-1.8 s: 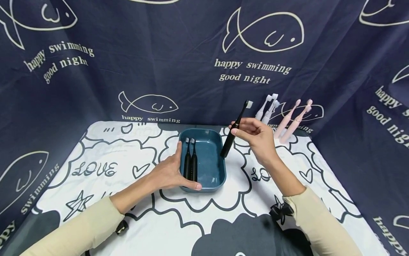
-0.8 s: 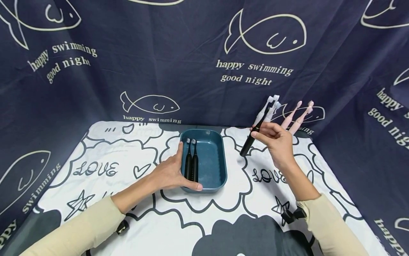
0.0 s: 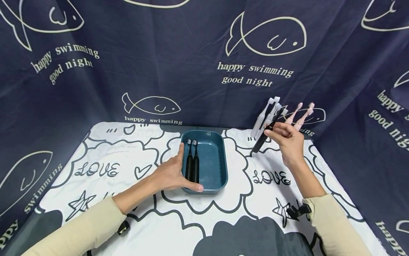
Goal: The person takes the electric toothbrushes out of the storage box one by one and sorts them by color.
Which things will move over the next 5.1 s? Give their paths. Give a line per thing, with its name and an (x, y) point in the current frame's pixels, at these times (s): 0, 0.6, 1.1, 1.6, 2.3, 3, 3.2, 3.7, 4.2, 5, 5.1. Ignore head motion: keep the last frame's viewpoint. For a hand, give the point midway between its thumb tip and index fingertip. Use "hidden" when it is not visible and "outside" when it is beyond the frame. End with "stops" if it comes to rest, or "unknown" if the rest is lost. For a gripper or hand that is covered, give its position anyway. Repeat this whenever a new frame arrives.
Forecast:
black electric toothbrush: (268, 130) (273, 132) (276, 133) stops
right hand: (273, 128) (278, 129) (281, 130) (282, 133) (278, 139) (274, 150) (272, 152) (264, 152) (256, 153) (244, 151) (243, 151)

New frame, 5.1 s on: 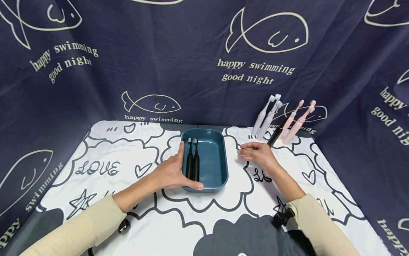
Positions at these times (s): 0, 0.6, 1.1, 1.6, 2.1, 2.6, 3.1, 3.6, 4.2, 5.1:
right hand: (243, 149) (239, 145) (236, 142) (228, 141) (220, 144) (215, 145) (208, 147) (202, 148) (198, 150) (199, 157)

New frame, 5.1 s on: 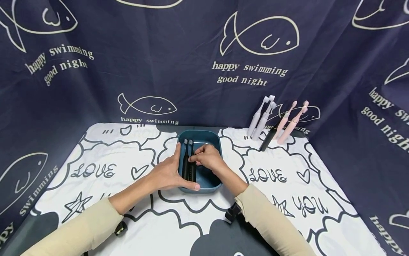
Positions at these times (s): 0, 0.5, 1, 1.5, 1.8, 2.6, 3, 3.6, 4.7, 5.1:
black electric toothbrush: (192, 161) (192, 162) (194, 164) (193, 160) (192, 158) (193, 153) (195, 151) (203, 147) (220, 136) (225, 135)
right hand: (196, 158) (195, 161) (196, 160) (194, 155) (194, 153) (196, 148) (199, 145) (207, 141) (226, 133) (231, 132)

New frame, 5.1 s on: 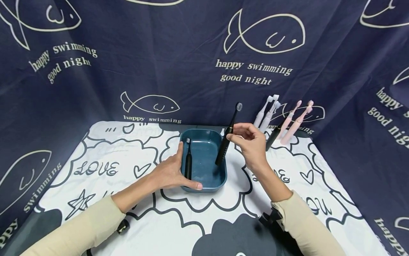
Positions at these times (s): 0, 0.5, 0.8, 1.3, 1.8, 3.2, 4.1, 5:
black electric toothbrush: (228, 135) (235, 135) (237, 136) (240, 136) (246, 137) (267, 137) (278, 135) (287, 135)
right hand: (235, 132) (242, 132) (243, 133) (247, 133) (253, 134) (275, 134) (285, 133) (295, 132)

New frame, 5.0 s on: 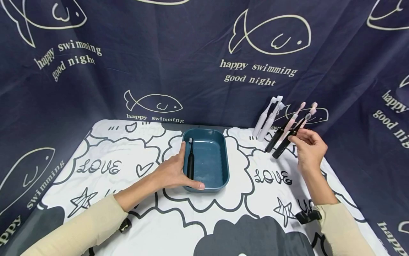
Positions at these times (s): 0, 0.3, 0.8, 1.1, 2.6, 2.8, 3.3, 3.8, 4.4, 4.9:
right hand: (299, 134) (301, 134) (302, 133) (302, 133) (299, 137) (297, 140) (293, 147) (287, 153) (279, 155) (268, 151)

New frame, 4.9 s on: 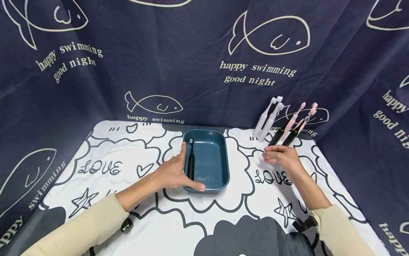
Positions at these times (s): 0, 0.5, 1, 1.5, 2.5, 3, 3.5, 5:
right hand: (268, 151) (258, 148) (248, 149) (238, 149) (225, 147) (220, 147) (212, 147) (197, 160)

